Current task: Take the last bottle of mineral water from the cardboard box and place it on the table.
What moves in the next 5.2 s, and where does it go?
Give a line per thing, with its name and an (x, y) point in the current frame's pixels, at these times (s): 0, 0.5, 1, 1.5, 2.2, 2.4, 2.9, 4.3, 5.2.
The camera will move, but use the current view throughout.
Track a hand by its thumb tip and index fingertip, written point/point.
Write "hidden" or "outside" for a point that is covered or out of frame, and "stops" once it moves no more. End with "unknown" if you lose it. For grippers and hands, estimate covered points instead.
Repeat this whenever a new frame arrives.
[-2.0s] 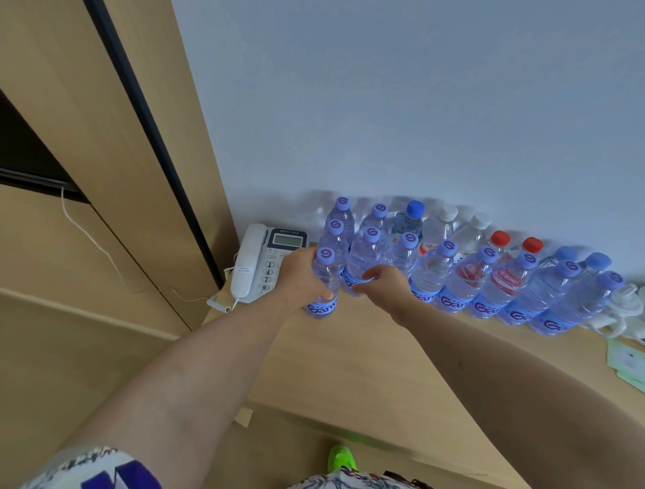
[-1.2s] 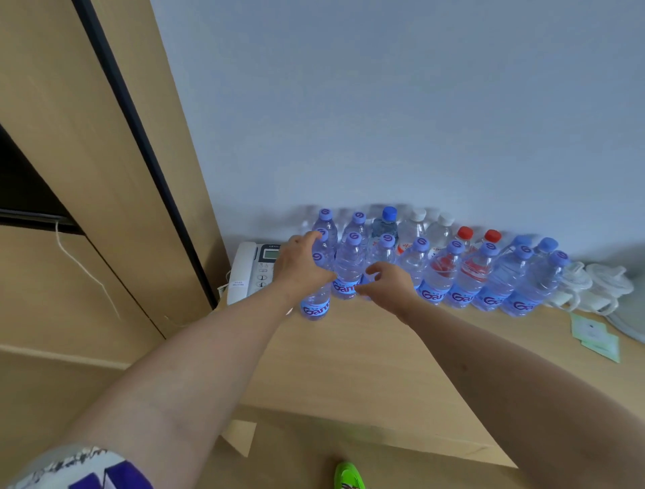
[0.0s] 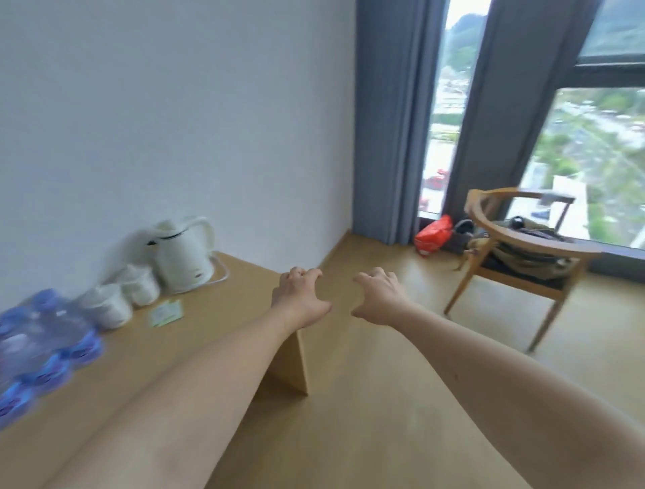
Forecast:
left hand: (331, 304)/(320, 275) (547, 296)/(539, 267) outside outside outside outside outside outside outside
right hand: (355, 311)/(356, 284) (568, 321)/(576, 295) outside outside outside outside outside outside outside

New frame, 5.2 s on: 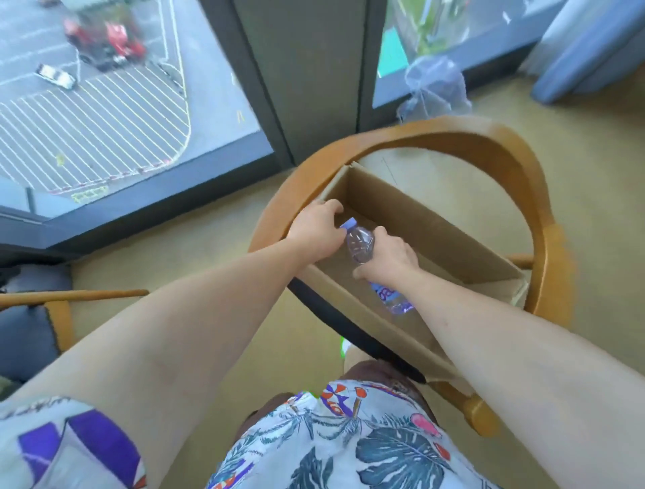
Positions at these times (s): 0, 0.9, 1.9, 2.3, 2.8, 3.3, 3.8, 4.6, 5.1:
clear water bottle with purple cap and label: (378, 268) outside hidden hidden hidden hidden hidden hidden hidden
left hand: (342, 226)/(339, 206) outside unknown
right hand: (353, 275)/(375, 249) outside unknown

